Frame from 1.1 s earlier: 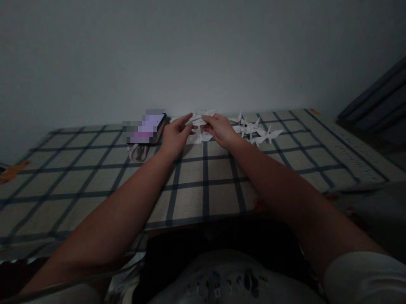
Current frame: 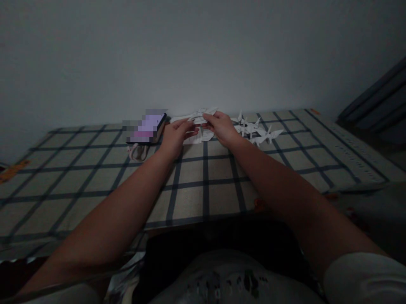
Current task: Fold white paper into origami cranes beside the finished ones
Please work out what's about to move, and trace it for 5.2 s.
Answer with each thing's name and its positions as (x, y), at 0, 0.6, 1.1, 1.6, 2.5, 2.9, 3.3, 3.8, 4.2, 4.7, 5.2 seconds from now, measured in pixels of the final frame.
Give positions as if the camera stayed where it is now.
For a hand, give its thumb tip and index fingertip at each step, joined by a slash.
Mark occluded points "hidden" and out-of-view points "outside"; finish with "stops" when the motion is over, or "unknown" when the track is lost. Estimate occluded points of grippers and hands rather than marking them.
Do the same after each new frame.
partly folded white paper crane: (200, 118) (201, 121) (200, 121) (200, 122) (198, 127) (199, 132) (195, 123) (199, 120) (199, 119) (195, 131) (194, 125)
left hand: (193, 123)/(196, 120) (197, 124)/(196, 128) (195, 123)/(196, 127) (198, 124)/(197, 132) (199, 130)/(191, 138) (198, 134)/(193, 140) (198, 126)/(193, 136) (198, 125)/(195, 135) (198, 127)/(197, 133) (196, 125)/(192, 129) (198, 127)/(194, 127)
right hand: (200, 113)/(203, 117) (199, 118)/(199, 121) (201, 117)/(202, 120) (201, 118)/(202, 121) (197, 126)/(197, 128) (195, 126)/(198, 127) (194, 121)/(201, 130) (199, 115)/(205, 125) (200, 113)/(205, 123) (193, 127)/(200, 135) (194, 123)/(201, 130)

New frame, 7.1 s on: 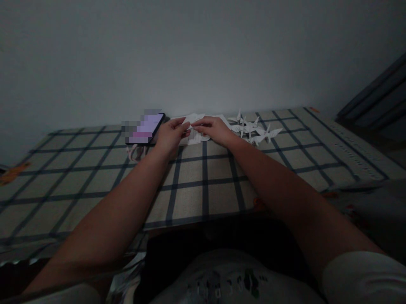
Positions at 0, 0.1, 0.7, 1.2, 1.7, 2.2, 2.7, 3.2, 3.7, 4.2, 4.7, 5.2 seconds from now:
partly folded white paper crane: (192, 122) (192, 122) (194, 123) (194, 123) (192, 123) (194, 123) (194, 124) (194, 125) (195, 123) (196, 134) (193, 128) (192, 127)
left hand: (191, 124)/(188, 120) (191, 124)/(188, 119) (198, 128)/(193, 122) (196, 128)/(191, 122) (192, 126)/(190, 124) (195, 128)/(190, 121) (196, 128)/(192, 121) (196, 129)/(191, 124) (193, 126)/(187, 117) (198, 131)/(191, 134) (193, 124)/(189, 129) (194, 125)/(187, 131)
right hand: (194, 129)/(191, 127) (194, 128)/(191, 126) (196, 125)/(196, 124) (196, 123)/(195, 124) (194, 126)/(194, 124) (197, 124)/(196, 124) (197, 125)/(196, 126) (197, 127)/(196, 128) (195, 120)/(196, 121) (197, 125)/(199, 130) (194, 127)/(197, 132) (193, 129)/(197, 135)

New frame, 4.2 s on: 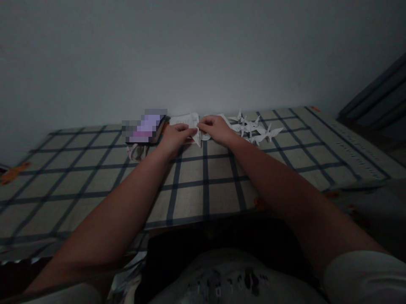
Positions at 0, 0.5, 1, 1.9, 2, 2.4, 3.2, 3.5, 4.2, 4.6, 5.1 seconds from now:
partly folded white paper crane: (197, 133) (193, 128) (192, 126) (188, 126) (186, 126) (186, 126) (191, 123) (197, 126) (192, 122) stops
left hand: (198, 130)/(192, 134) (194, 124)/(190, 129) (195, 124)/(187, 130) (191, 122)/(187, 124) (190, 121)/(185, 124) (188, 120)/(184, 121) (191, 120)/(186, 126) (193, 122)/(188, 127) (197, 126)/(191, 129) (195, 125)/(191, 129) (196, 125)/(193, 123)
right hand: (197, 125)/(199, 129) (194, 126)/(198, 132) (194, 128)/(197, 135) (193, 130)/(197, 137) (193, 130)/(197, 137) (193, 131)/(199, 136) (196, 124)/(198, 123) (193, 130)/(193, 126) (196, 123)/(198, 125) (195, 123)/(199, 120) (195, 122)/(196, 122)

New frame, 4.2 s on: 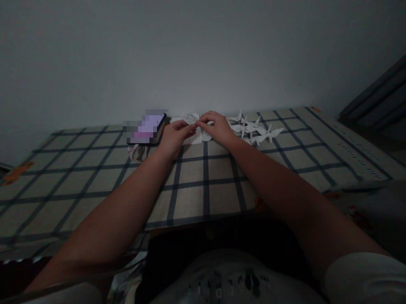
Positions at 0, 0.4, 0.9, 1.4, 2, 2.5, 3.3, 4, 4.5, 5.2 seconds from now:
left hand: (197, 126)/(192, 130) (196, 125)/(192, 130) (196, 126)/(194, 124) (196, 126)/(192, 124) (196, 126)/(192, 124) (198, 127)/(192, 125) (194, 122)/(190, 122) (193, 121)/(191, 127) (195, 123)/(194, 127) (186, 117)/(183, 124)
right hand: (197, 123)/(199, 125) (196, 123)/(200, 121) (196, 122)/(196, 122) (194, 125)/(197, 122) (195, 123)/(196, 121) (195, 124)/(198, 126) (191, 128)/(197, 133) (192, 130)/(195, 134) (192, 128)/(195, 132) (192, 132)/(197, 138)

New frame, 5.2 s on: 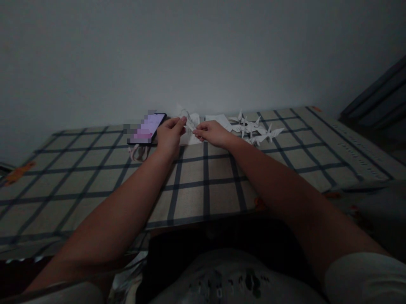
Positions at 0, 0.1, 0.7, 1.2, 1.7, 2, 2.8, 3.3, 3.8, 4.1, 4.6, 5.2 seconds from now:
partly folded white paper crane: (189, 122) (188, 121) (189, 122) (191, 122) (196, 127) stops
left hand: (186, 117)/(183, 124) (184, 115)/(183, 124) (185, 115)/(184, 123) (194, 121)/(189, 128) (194, 123)/(193, 125) (194, 124)/(191, 127) (194, 124)/(191, 122) (197, 127)/(195, 124) (194, 127)/(190, 120) (191, 126)/(188, 115) (193, 126)/(194, 121) (193, 123)/(193, 125)
right hand: (192, 133)/(197, 138) (191, 132)/(197, 138) (192, 132)/(194, 135) (193, 129)/(199, 133) (196, 123)/(200, 125) (196, 123)/(198, 123) (197, 120)/(201, 124) (195, 124)/(195, 123) (197, 121)/(197, 118) (198, 127)/(191, 123) (196, 126)/(193, 122) (195, 125)/(194, 124)

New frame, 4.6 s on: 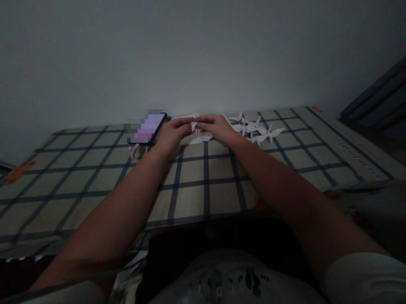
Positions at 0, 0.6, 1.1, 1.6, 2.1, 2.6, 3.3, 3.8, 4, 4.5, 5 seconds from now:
left hand: (193, 126)/(194, 121) (193, 122)/(193, 124) (194, 126)/(192, 124) (196, 129)/(189, 112) (195, 129)/(186, 112) (194, 128)/(188, 111) (192, 122)/(176, 107) (193, 120)/(176, 102) (193, 121)/(179, 103) (195, 123)/(185, 108) (198, 124)/(195, 124)
right hand: (196, 126)/(193, 122) (195, 124)/(194, 124) (196, 124)/(198, 128) (197, 127)/(195, 120) (197, 127)/(199, 128) (196, 127)/(197, 128) (194, 128)/(191, 128) (203, 116)/(196, 112) (198, 118)/(195, 117) (196, 121)/(194, 120) (198, 122)/(198, 115)

